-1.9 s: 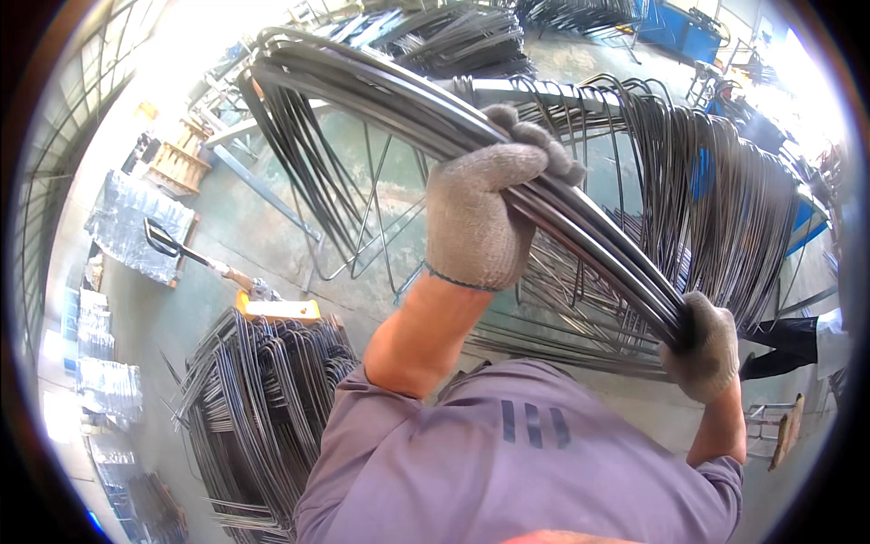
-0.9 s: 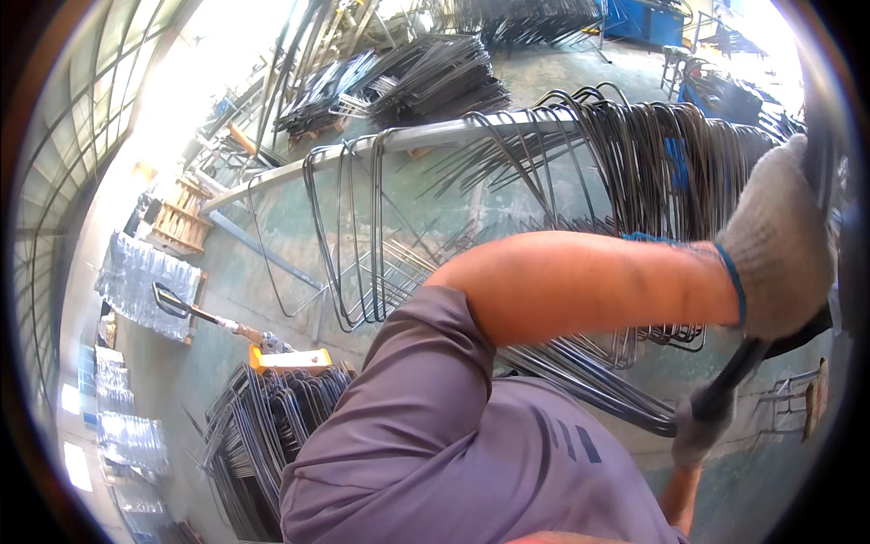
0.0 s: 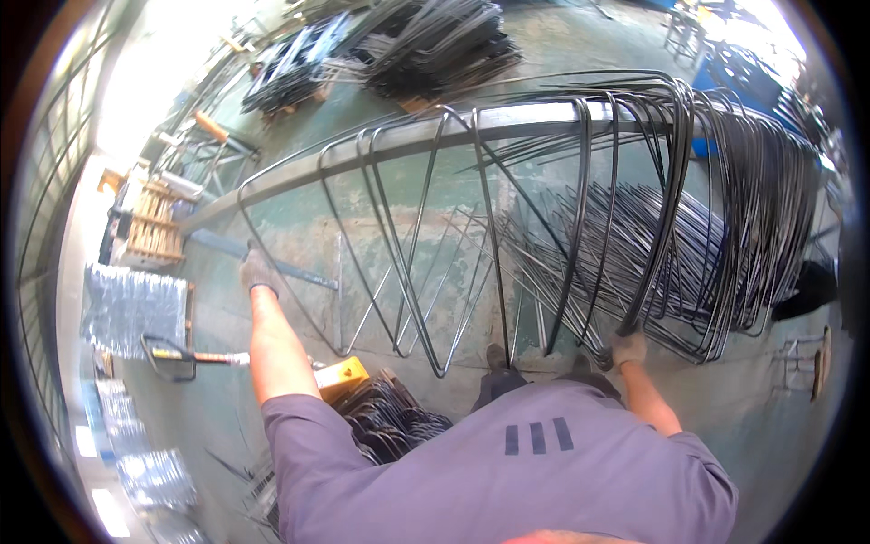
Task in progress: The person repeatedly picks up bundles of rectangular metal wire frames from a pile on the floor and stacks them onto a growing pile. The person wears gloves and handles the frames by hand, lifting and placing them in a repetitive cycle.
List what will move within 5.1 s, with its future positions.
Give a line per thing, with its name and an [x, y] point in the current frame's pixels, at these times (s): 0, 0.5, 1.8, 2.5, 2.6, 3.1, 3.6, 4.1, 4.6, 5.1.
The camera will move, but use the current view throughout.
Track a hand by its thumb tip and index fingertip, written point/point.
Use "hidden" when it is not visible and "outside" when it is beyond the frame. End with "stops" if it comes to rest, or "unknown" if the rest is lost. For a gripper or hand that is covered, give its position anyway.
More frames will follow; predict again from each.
bundle of U-shaped metal wire frames: [669, 204] [678, 221] hidden hidden hidden hidden hidden hidden hidden hidden
bundle of U-shaped metal wire frames: hidden hidden [358, 522] [358, 522] [358, 522] [379, 528] [385, 543] outside outside outside
left hand: [251, 235]/[257, 246] [241, 228]/[238, 246] [510, 411]/[495, 402] outside outside outside outside outside outside outside
right hand: [614, 336]/[626, 326] [634, 350]/[651, 341] [652, 175]/[650, 159] [451, 541]/outside outside [385, 534]/outside [384, 542]/outside outside outside outside

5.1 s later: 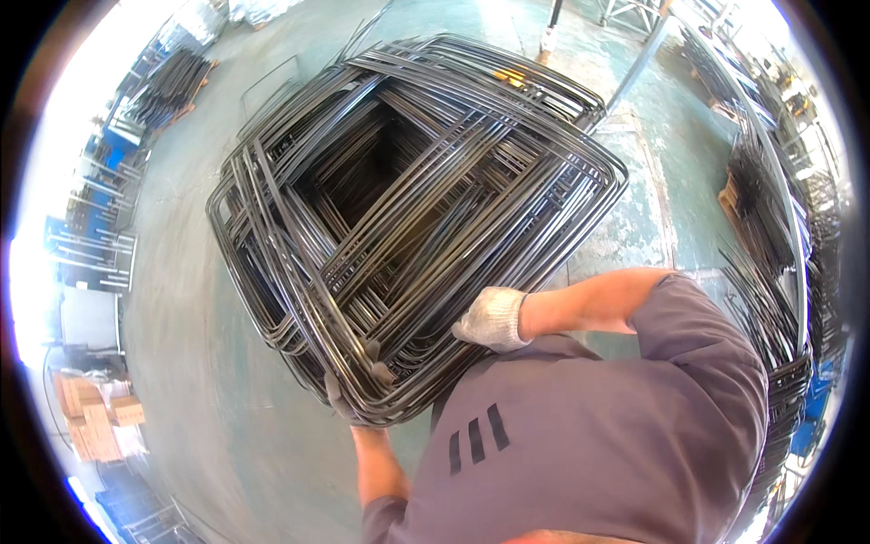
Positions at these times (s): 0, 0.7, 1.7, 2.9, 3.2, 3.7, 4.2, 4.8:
bundle of U-shaped metal wire frames: [510, 310] [532, 307] [574, 409] [780, 345] hidden hidden hidden hidden
bundle of U-shaped metal wire frames: [523, 71] [523, 71] [523, 71] [525, 68] [517, 71] [503, 85] [528, 87] [526, 89]
left hand: [329, 374]/[356, 339] [370, 409]/[373, 388] [429, 377]/[442, 274] [550, 173]/[530, 151] [490, 251]/[461, 222] [476, 266]/[464, 250] [498, 272]/[494, 264] [506, 265]/[499, 260]
right hand: [491, 338]/[478, 330] [543, 142]/[544, 138] [638, 286]/[639, 283] [645, 338]/[639, 335] [622, 192]/[629, 182] [549, 104]/[547, 105] [570, 108]/[569, 104] [558, 103]/[556, 105]

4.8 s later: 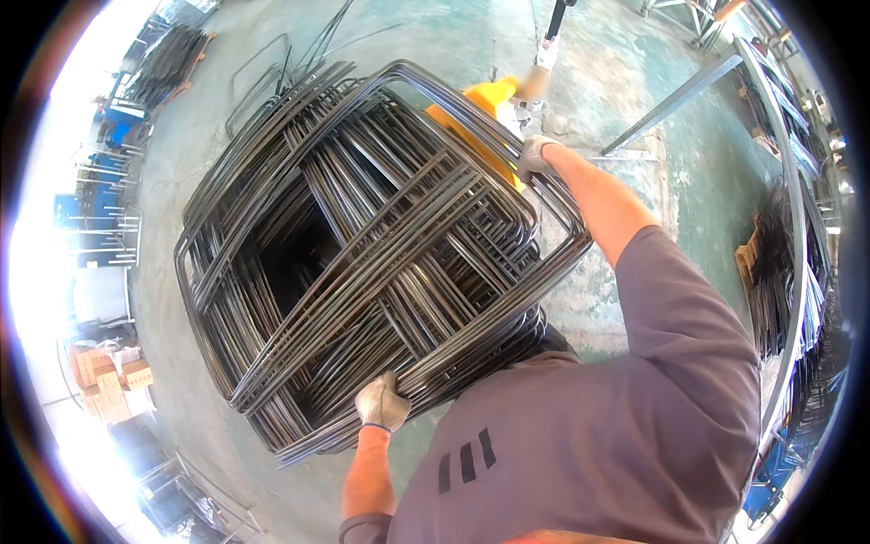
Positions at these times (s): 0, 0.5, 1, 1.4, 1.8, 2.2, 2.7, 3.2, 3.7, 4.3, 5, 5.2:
bundle of U-shaped metal wire frames: [496, 136] [494, 131] [601, 192] outside hidden hidden [695, 534] hidden hidden hidden hidden hidden
bundle of U-shaped metal wire frames: [351, 279] [351, 279] [351, 279] [351, 279] [351, 279] [351, 279] [351, 279] [351, 279] [314, 307] [376, 395] [326, 461] [370, 479]
left hand: [398, 396]/[394, 389] [400, 402]/[395, 396] [394, 429]/[391, 426] [398, 466]/[393, 471] [442, 472]/[440, 480] [623, 426]/[632, 429] [623, 428]/[634, 424] [314, 396]/[311, 388] [273, 441]/[262, 436] [338, 444]/[340, 419] [351, 431]/[356, 431] [391, 378]/[394, 384]
right hand: [523, 181]/[525, 175] [515, 166]/[505, 162] [603, 200]/[583, 183] [718, 442]/[718, 406] [725, 522]/[742, 498] outside [691, 517]/[691, 517] [528, 430]/[556, 408] [312, 337]/[290, 317] [355, 416]/[346, 407] [351, 518]/[318, 495] outside/[309, 526]

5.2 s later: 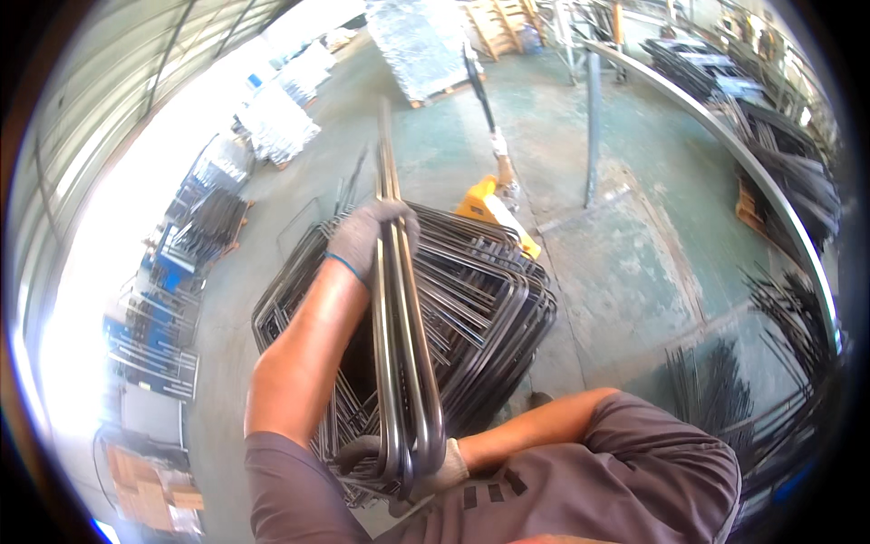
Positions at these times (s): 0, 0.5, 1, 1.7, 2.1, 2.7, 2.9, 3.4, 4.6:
bundle of U-shaped metal wire frames: [401, 333] [443, 380] [798, 388] [810, 375] [810, 375] hidden hidden hidden hidden
bundle of U-shaped metal wire frames: hidden hidden hidden hidden [305, 359] [267, 335] [256, 318] [260, 286] [248, 298]
left hand: [401, 206]/[404, 216] [453, 126]/[458, 128] [806, 125]/[809, 141] [745, 387]/[746, 376] [549, 401]/[546, 390] [317, 452]/[309, 453] [315, 448]/[307, 456] [312, 444]/[310, 459] [324, 433]/[325, 432]
right hand: [395, 516]/[341, 461] [402, 541]/[387, 514] outside unknown

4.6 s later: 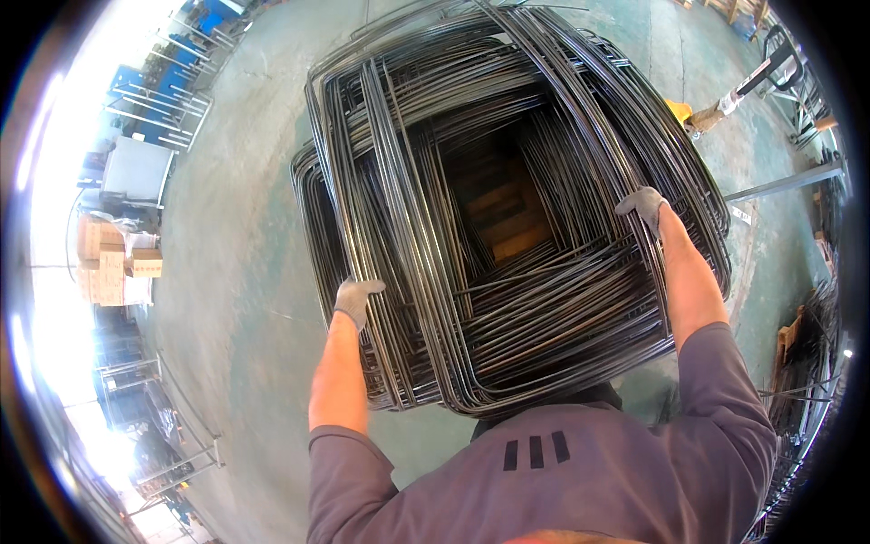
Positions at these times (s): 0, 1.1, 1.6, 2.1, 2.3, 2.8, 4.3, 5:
bundle of U-shaped metal wire frames: [394, 34] outside outside hidden hidden hidden hidden [747, 523]
left hand: [381, 283]/[378, 277] [334, 297]/[339, 290] [291, 370]/[288, 334] [276, 486]/[252, 431] [279, 485]/[251, 435] [505, 387]/[513, 326] unknown
right hand: [620, 209]/[617, 207] [616, 222]/[623, 211] [619, 231]/[620, 223] [659, 228]/[653, 198] [728, 270]/[731, 237] unknown

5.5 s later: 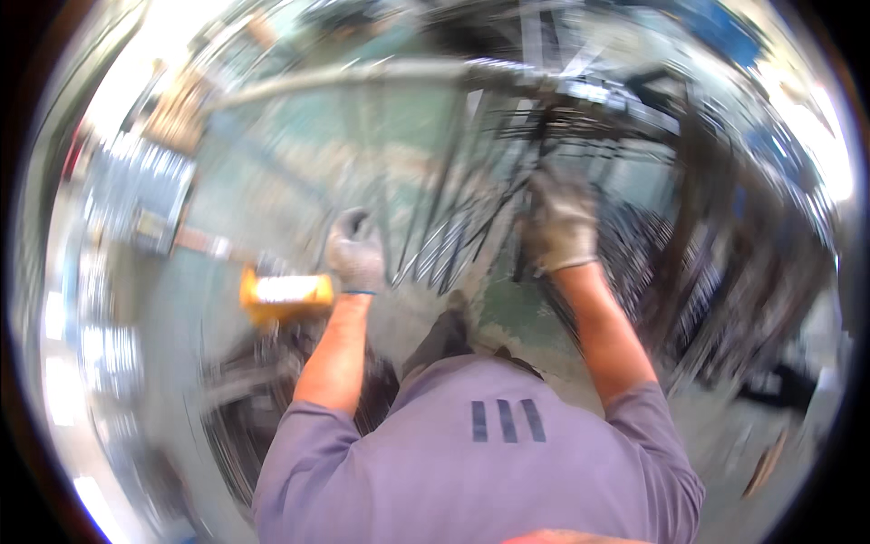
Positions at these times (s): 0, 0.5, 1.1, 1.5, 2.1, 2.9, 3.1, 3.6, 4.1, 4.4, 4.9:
bundle of U-shaped metal wire frames: [354, 478] [354, 478] [372, 444] [372, 453] [372, 444] [395, 467] [387, 454] [466, 370] [562, 238] [501, 151] hidden
left hand: [370, 223]/[364, 212] [312, 481]/[306, 481] [344, 530]/[350, 538] [355, 528]/[354, 541] [362, 531]/[359, 536] outside [359, 540]/[343, 536] [340, 447]/[329, 444] [394, 284]/[391, 286] [416, 293]/[419, 287] outside
right hand: [533, 212]/[540, 177] [582, 280]/[587, 257] [312, 389]/[289, 362] [284, 359]/[278, 340] [296, 343]/[296, 335] [306, 377]/[297, 368] [299, 362]/[291, 348] [421, 183]/[409, 151] [604, 48]/[594, 25] [536, 43]/[520, 9] [336, 468]/[302, 466]

